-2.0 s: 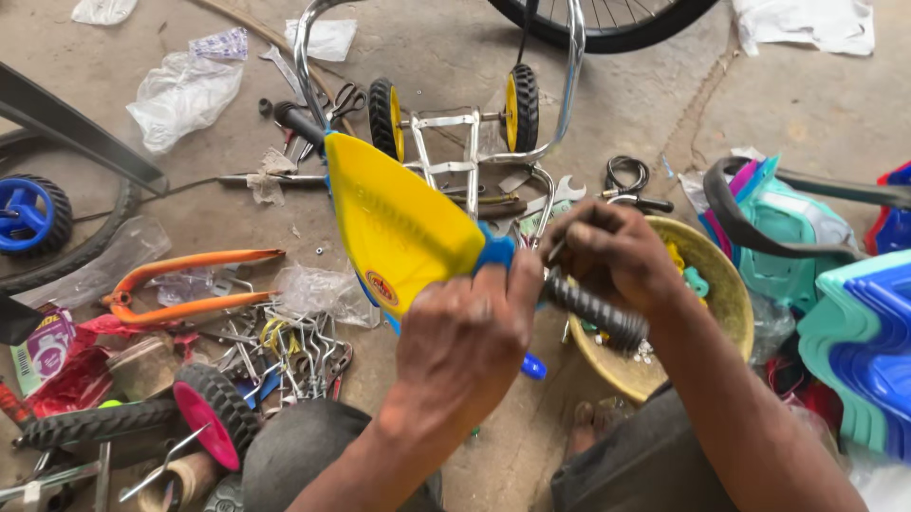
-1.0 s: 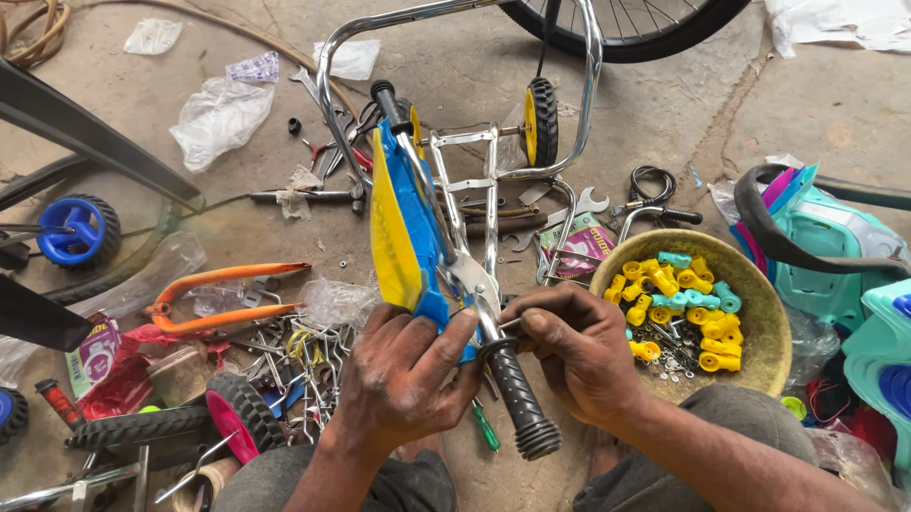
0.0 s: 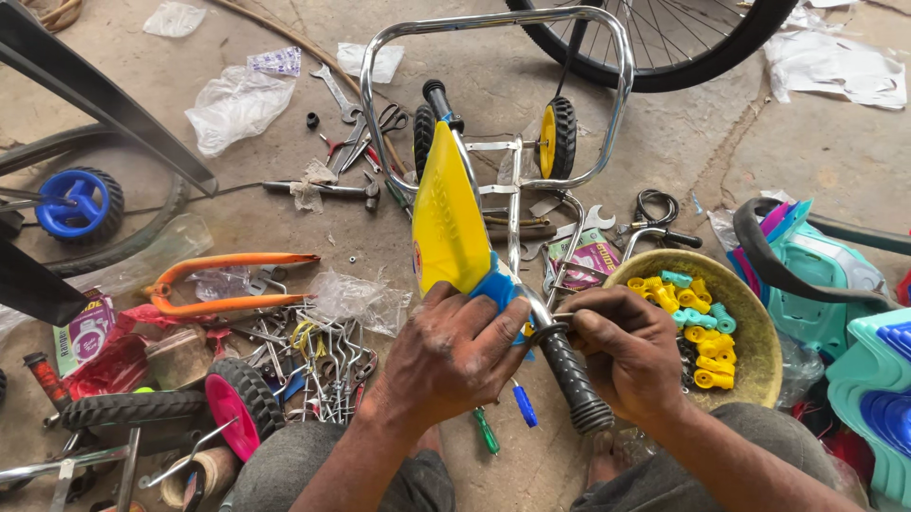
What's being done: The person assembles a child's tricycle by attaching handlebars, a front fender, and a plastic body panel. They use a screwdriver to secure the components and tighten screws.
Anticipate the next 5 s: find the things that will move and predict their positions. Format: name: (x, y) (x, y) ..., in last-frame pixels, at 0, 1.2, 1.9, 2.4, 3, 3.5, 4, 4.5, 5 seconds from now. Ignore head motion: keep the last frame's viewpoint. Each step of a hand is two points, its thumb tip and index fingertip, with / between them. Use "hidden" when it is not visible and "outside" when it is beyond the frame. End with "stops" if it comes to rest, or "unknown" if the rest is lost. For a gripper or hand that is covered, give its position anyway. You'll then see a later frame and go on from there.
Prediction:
child's tricycle with chrome frame: (505, 249) (516, 244) (517, 240) (528, 228) (535, 198) (536, 198) (534, 194) (536, 189) (516, 227)
yellow and blue plastic front panel: (453, 230) (463, 217) (463, 214) (475, 207) (483, 193) (483, 188) (484, 194) (486, 189) (470, 227)
long metal bolt: (564, 316) (562, 312) (563, 310) (566, 303) (570, 296) (565, 294) (573, 284) (565, 292) hidden
left hand: (523, 345)/(523, 302) (531, 344)/(538, 293) (528, 345)/(539, 291) (538, 333)/(549, 278) (544, 306)/(551, 256) (533, 293)/(548, 252) (527, 283)/(543, 251) (534, 270)/(550, 238) (572, 290)/(578, 252)
right hand: (593, 320)/(583, 308) (580, 323)/(580, 310) (579, 316)/(579, 305) (578, 313)/(578, 294) (596, 303)/(587, 280) (589, 302)/(583, 284) (616, 289)/(593, 282) (602, 291)/(582, 286) (632, 354)/(653, 337)

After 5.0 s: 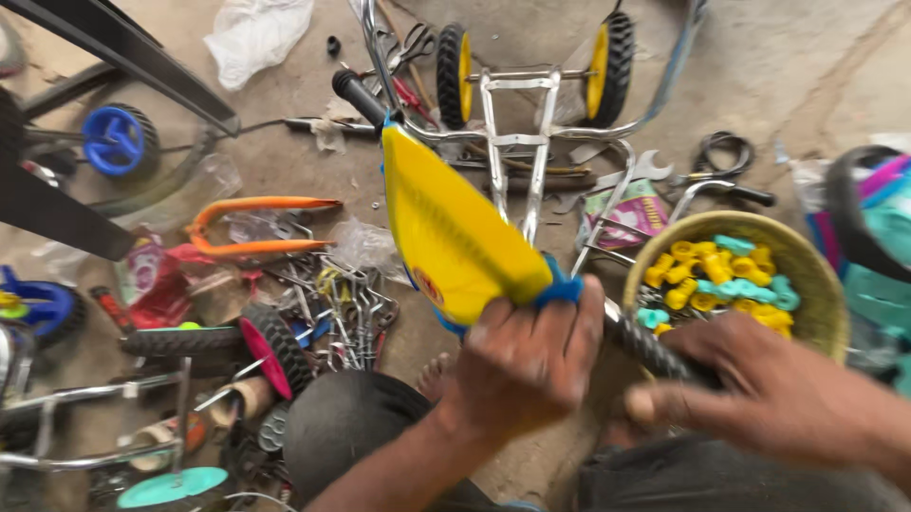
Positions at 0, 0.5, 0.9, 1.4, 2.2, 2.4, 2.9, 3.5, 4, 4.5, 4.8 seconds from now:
child's tricycle with chrome frame: (520, 228) (502, 265) (504, 264) (498, 280) (546, 221) (564, 225) (581, 217) (555, 237) (531, 246) (522, 244) (526, 264)
yellow and blue plastic front panel: (455, 239) (455, 264) (459, 264) (458, 268) (483, 230) (490, 219) (502, 214) (496, 225) (477, 236) (473, 234) (475, 254)
left hand: (572, 321)/(584, 278) (570, 346)/(576, 316) (573, 351)/(578, 321) (573, 361)/(579, 334) (581, 359)/(596, 305) (590, 355)/(607, 303) (595, 343)/(617, 298) (573, 358)/(600, 314) (545, 372)/(571, 341) (550, 367)/(559, 344) (545, 385)/(545, 381)
right hand: (644, 387)/(677, 358) (643, 448)/(716, 465) (666, 451)/(709, 501) (697, 442)/(702, 422) (665, 346)/(651, 334) (671, 350)/(657, 336) (664, 350)/(648, 335) (655, 356)/(632, 348) (626, 351)/(608, 346) (612, 343)/(590, 307) (609, 354)/(592, 329)

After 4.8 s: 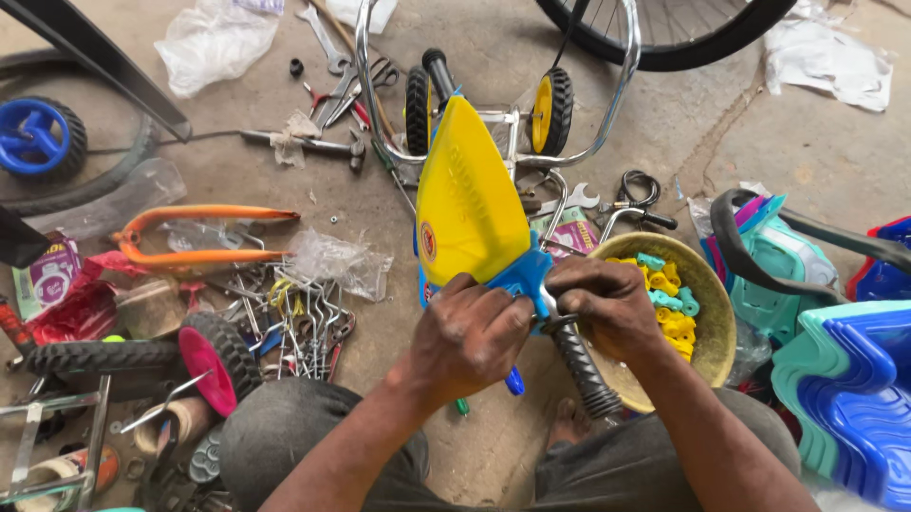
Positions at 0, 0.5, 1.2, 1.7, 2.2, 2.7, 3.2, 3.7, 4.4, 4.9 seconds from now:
child's tricycle with chrome frame: (505, 228) (503, 246) (510, 255) (493, 263) (492, 244) (494, 224) (481, 239) (486, 272) stops
yellow and blue plastic front panel: (470, 210) (457, 218) (464, 229) (460, 245) (459, 229) (460, 213) (456, 227) (449, 245) stops
left hand: (523, 320)/(527, 309) (495, 333)/(499, 326) (475, 329)/(474, 327) (389, 305)/(396, 326) (454, 348)/(452, 339) (456, 344)/(456, 342) (508, 392)/(502, 394) (483, 325)/(480, 323) (482, 322)/(482, 311) (495, 331)/(497, 324)
right hand: (568, 304)/(553, 287) (538, 319)/(514, 317) (542, 323)/(508, 307) (539, 326)/(509, 312) (530, 325)/(504, 303) (531, 318)/(502, 289) (533, 320)/(505, 301) (532, 329)/(503, 318) (530, 338)/(503, 321) (528, 338)/(502, 326)

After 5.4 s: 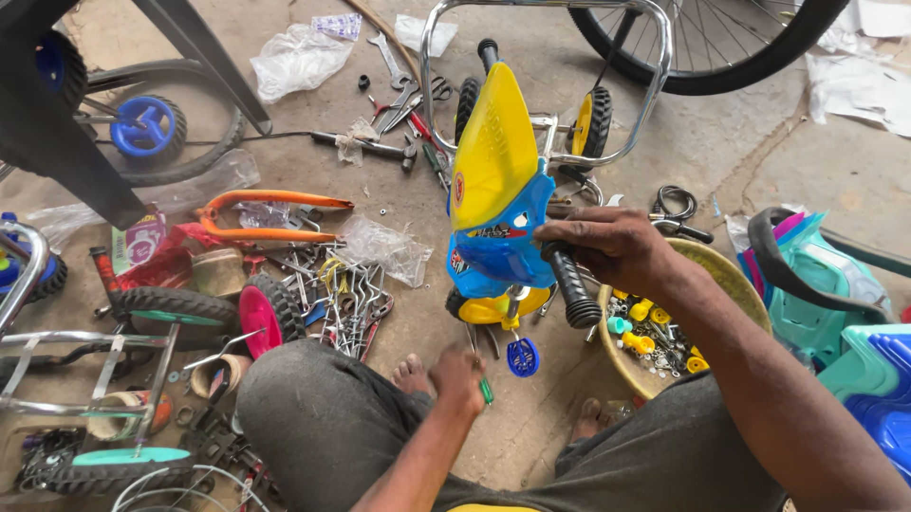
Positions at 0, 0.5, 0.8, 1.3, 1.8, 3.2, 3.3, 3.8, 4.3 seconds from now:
left hand: (467, 336)/(465, 325) (481, 337)/(489, 320) (503, 306)/(509, 285) (527, 259)/(527, 245) (528, 247)/(527, 235) (525, 244)/(525, 243) (527, 244)/(527, 245) (535, 246)/(531, 238) (523, 254)/(515, 236)

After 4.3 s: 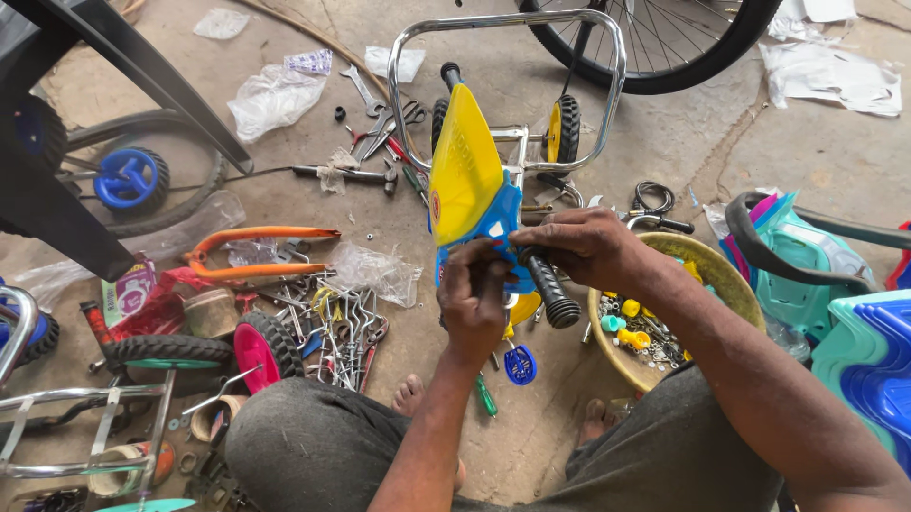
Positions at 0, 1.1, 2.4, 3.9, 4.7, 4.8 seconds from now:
child's tricycle with chrome frame: (501, 202) (507, 212) (496, 222) (510, 232) (516, 209) (504, 203)
yellow and blue plastic front panel: (468, 185) (471, 192) (471, 200) (501, 147) (515, 101) (505, 102)
left hand: (503, 260)/(493, 243) (512, 254)/(498, 249) (437, 214)/(452, 215) (472, 260)/(479, 257) (434, 231)/(460, 223) (436, 232)/(456, 217)
right hand: (538, 259)/(513, 235) (540, 258)/(516, 235) (492, 290)/(494, 277) (546, 252)/(541, 244) (595, 226)/(559, 214) (582, 239)/(553, 219)

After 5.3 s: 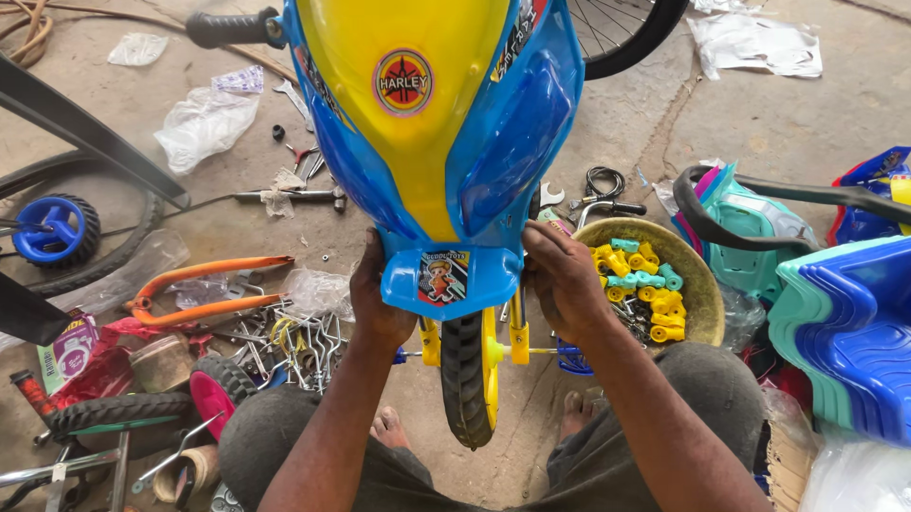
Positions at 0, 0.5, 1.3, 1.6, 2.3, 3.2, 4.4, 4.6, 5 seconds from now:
left hand: (367, 237)/(406, 220) (372, 244)/(411, 233) (374, 243)/(409, 232) (368, 240)/(408, 229) (381, 249)/(412, 245) (384, 246)/(404, 236) (368, 250)/(389, 257) (362, 248)/(387, 243) (363, 244)/(392, 231)
right hand: (529, 236)/(505, 227) (536, 234)/(508, 230) (520, 237)/(512, 243) (514, 249)/(505, 251) (510, 233)/(498, 211) (502, 231)/(489, 211) (501, 245)/(488, 224) (495, 251)/(484, 230) (501, 254)/(491, 223)

